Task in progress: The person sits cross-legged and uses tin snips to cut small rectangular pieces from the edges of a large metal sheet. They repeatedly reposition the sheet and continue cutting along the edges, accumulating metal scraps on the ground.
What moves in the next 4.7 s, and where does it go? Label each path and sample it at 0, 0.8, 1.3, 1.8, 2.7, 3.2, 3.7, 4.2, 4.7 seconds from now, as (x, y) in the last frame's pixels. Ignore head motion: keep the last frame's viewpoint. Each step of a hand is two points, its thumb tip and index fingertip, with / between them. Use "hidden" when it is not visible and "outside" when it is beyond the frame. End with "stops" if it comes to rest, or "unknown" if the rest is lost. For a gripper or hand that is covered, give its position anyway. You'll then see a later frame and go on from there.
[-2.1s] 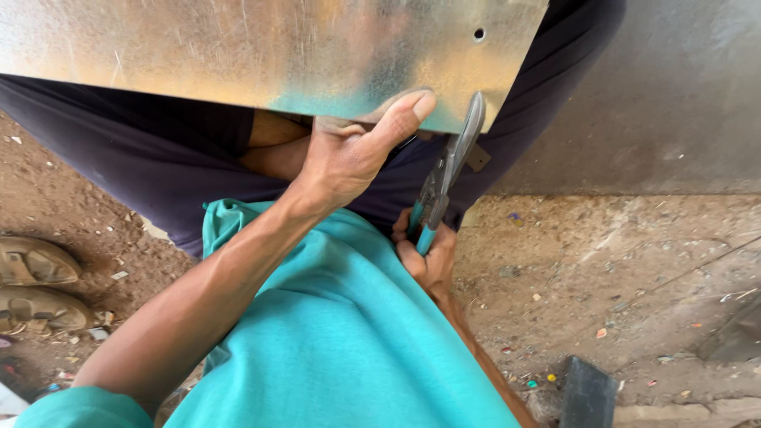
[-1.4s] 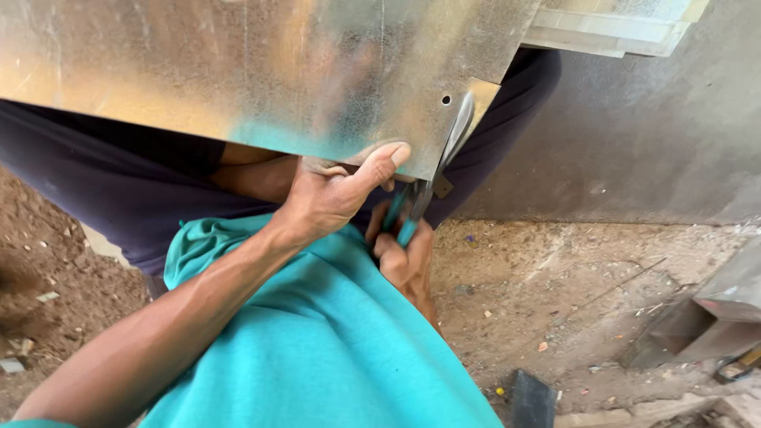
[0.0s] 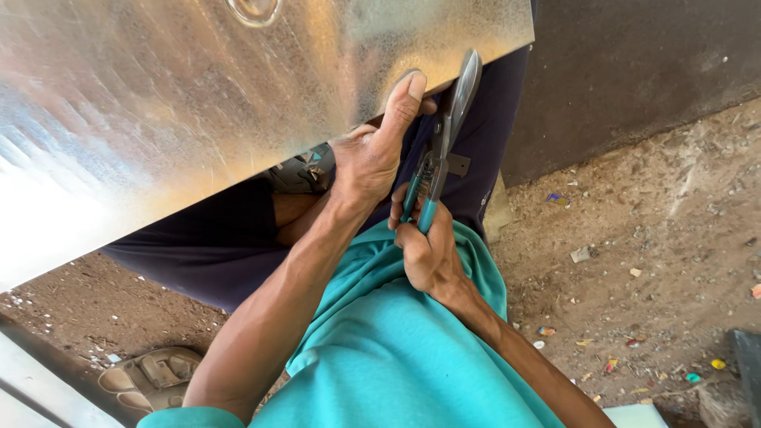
tin snips with teal handles: (442, 147) (415, 240) (324, 227) (320, 224) (362, 188) (383, 182) (382, 203) (386, 177) (332, 193)
large galvanized metal sheet: (226, 95) (188, 193) (151, 204) (150, 206) (133, 157) (136, 145) (177, 154) (173, 163) (168, 169)
left hand: (415, 94)/(419, 79) (201, 259)/(208, 247) (215, 277)/(191, 240) (212, 287)/(205, 244) (288, 143)/(300, 126) (166, 147)/(191, 153) (220, 175)/(239, 156) (210, 183)/(240, 171) (279, 140)/(289, 121)
right hand: (405, 233)/(392, 206) (449, 285)/(425, 261) (366, 265)/(346, 240) (359, 251)/(367, 241) (363, 265)/(356, 245) (375, 259)/(368, 247) (409, 272)/(395, 249) (429, 230)/(421, 219) (319, 283)/(316, 248)

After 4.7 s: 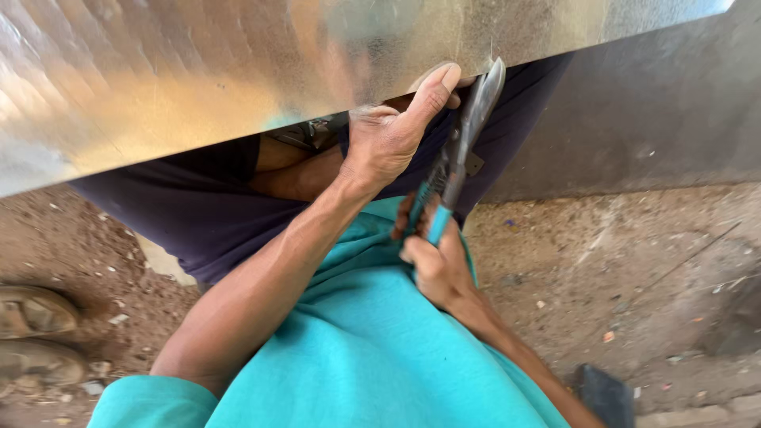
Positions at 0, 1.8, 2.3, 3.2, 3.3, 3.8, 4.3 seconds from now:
tin snips with teal handles: (457, 160) (499, 182) (386, 208) (366, 160) (359, 178) (372, 151) (440, 212)
large galvanized metal sheet: (285, 65) (320, 87) (177, 139) (173, 145) (176, 137) (159, 128) (189, 79)
left hand: (446, 86)/(449, 70) (101, 176)/(138, 138) (225, 155)/(251, 140) (205, 172)/(227, 153) (236, 149)/(252, 132) (346, 101)/(354, 85) (390, 123)/(383, 95)
right hand: (413, 248)/(408, 211) (487, 237)/(479, 232) (432, 259)/(414, 245) (436, 213)/(426, 203) (412, 239)/(390, 218) (361, 231)/(363, 228) (472, 257)/(478, 238)

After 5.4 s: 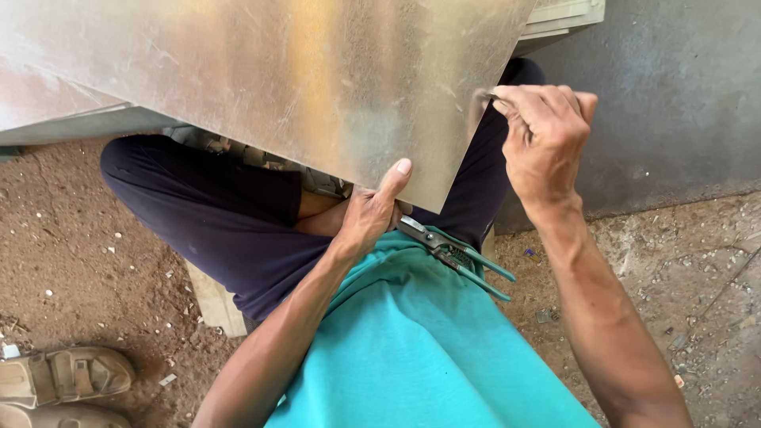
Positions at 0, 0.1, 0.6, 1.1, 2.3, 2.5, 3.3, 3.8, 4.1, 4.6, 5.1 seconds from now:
tin snips with teal handles: (445, 250) (445, 250) (445, 250) (445, 250) (532, 245) (533, 231) (473, 265) (380, 223) (389, 212) (379, 202) (379, 200)
large galvanized metal sheet: (303, 71) (304, 78) (296, 80) (313, 85) (402, 82) (418, 88) (384, 114) (303, 114) (313, 113) (319, 116) (305, 117)
small dark notched metal template: (489, 99) (477, 114) (505, 95) (495, 91) hidden hidden (477, 172) stops
small rectangular metal offcut: hidden hidden hidden hidden hidden hidden hidden (306, 217) (308, 212) (326, 203) (285, 217)
left hand: (404, 165)/(404, 197) (404, 162)/(403, 188) (399, 165)/(403, 181) (413, 169)/(411, 176) (540, 169)/(538, 170) (538, 174)/(532, 170) (307, 172)/(312, 179) (297, 221)/(306, 219) (299, 217)/(309, 215) (321, 208)/(322, 213) (296, 232)/(289, 224)
right hand: (496, 108)/(499, 100) (486, 121)/(487, 110) (511, 115)/(509, 97) (494, 132)/(481, 129) (523, 306)/(503, 269) (527, 290)/(504, 265) (496, 306)/(482, 291) (418, 271)/(394, 251) (423, 258)/(417, 253) (415, 243)/(412, 236) (421, 233)/(421, 230)

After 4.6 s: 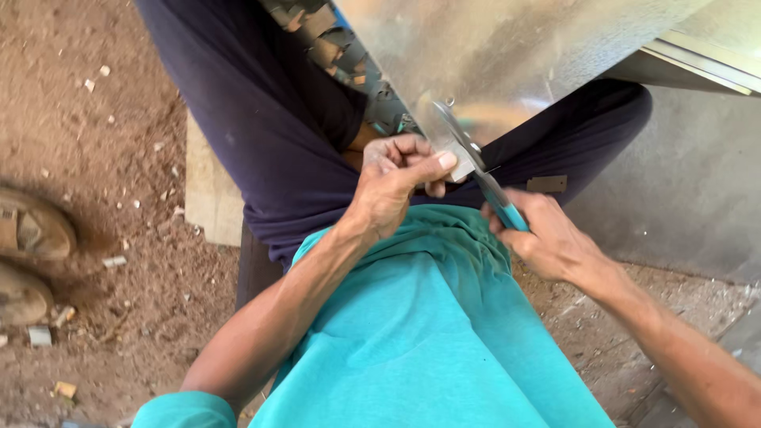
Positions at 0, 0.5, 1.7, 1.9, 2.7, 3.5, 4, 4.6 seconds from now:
tin snips with teal handles: (482, 176) (475, 174) (441, 168) (413, 135) (437, 94) (554, 219) (548, 212) (468, 186)
large galvanized metal sheet: (505, 53) (488, 47) outside outside outside (542, 58) (529, 54) (395, 48)
small rectangular metal offcut: (449, 152) (393, 145) hidden hidden hidden hidden hidden hidden
left hand: (444, 155)/(435, 160) (397, 167)/(393, 154) (304, 121)/(309, 91) (281, 118)/(267, 70) (281, 30)/(293, 23) (612, 159)/(599, 154) (599, 162)/(585, 155) (411, 93)/(397, 87)
right hand: (504, 234)/(498, 226) (507, 227)/(502, 224) (489, 223)/(460, 195) (474, 185)/(444, 163) (505, 147)/(502, 144) (508, 262)/(508, 223) (510, 249)/(501, 236) (503, 245)/(501, 228)

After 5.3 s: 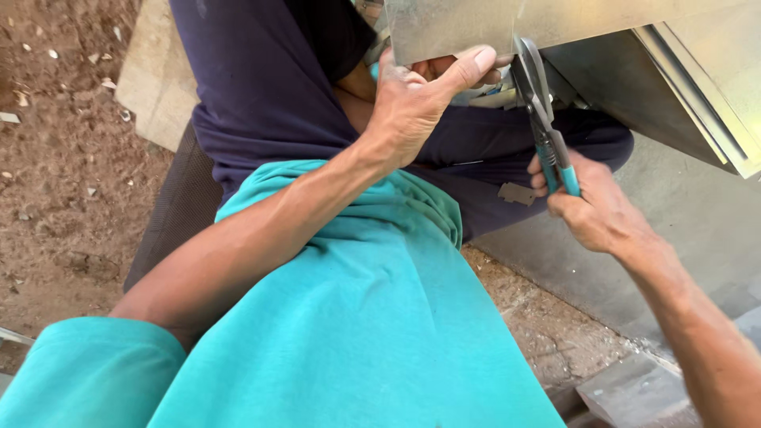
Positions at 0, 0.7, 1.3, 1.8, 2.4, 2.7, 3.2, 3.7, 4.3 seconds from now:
tin snips with teal handles: (543, 124) (505, 133) (536, 124) (518, 139) (498, 132) (471, 131) (457, 240) (472, 207) (472, 207)
large galvanized metal sheet: (523, 19) (516, 24) (534, 22) (537, 24) (535, 23) (551, 12) outside outside outside
left hand: (488, 56)/(490, 43) (491, 52)/(493, 41) (487, 53)/(487, 49) (491, 59)/(488, 59) (446, 47)/(441, 37) (440, 52)/(435, 39) (443, 37)/(445, 31) outside outside
right hand: (557, 200)/(539, 174) (475, 222)/(464, 195) (548, 195)/(534, 176) (504, 217)/(492, 193) (491, 214)/(473, 186) (471, 205)/(457, 193) (462, 277)/(476, 252) (573, 246)/(574, 213) outside

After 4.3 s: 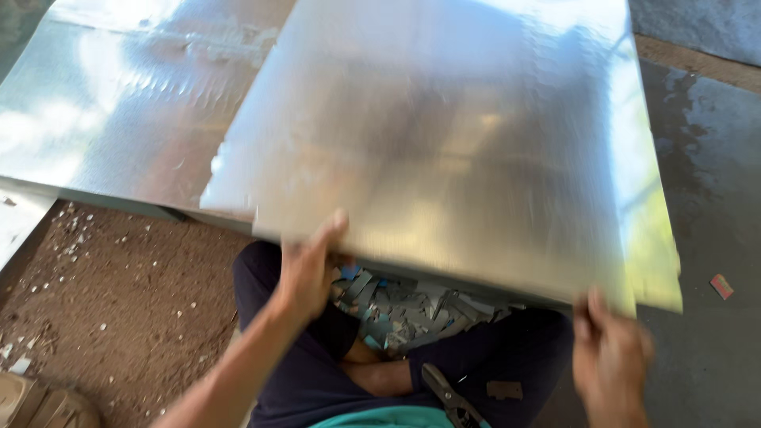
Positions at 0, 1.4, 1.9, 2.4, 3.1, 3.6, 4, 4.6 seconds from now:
tin snips with teal handles: (457, 407) (457, 407) (457, 407) (457, 407) (457, 407) (457, 407) (478, 404) (463, 417)
large galvanized metal sheet: hidden (472, 166) (459, 221) (449, 243) (446, 250) (442, 254) (464, 282) (358, 288)
small dark notched metal template: (504, 390) (544, 387) (605, 385) (487, 327) (503, 355) (512, 370) stops
left hand: (342, 220)/(332, 214) (544, 210)/(550, 159) (499, 324)/(560, 282) (493, 313)/(568, 303) (496, 308)/(554, 300) (527, 379)/(526, 355) (443, 318)/(440, 311) (319, 365)/(342, 344)
right hand: (595, 291)/(592, 286) (540, 386)/(549, 373) (616, 397)/(629, 389) (574, 350)/(578, 343) (554, 343)/(558, 342) (518, 401)/(541, 375) outside outside

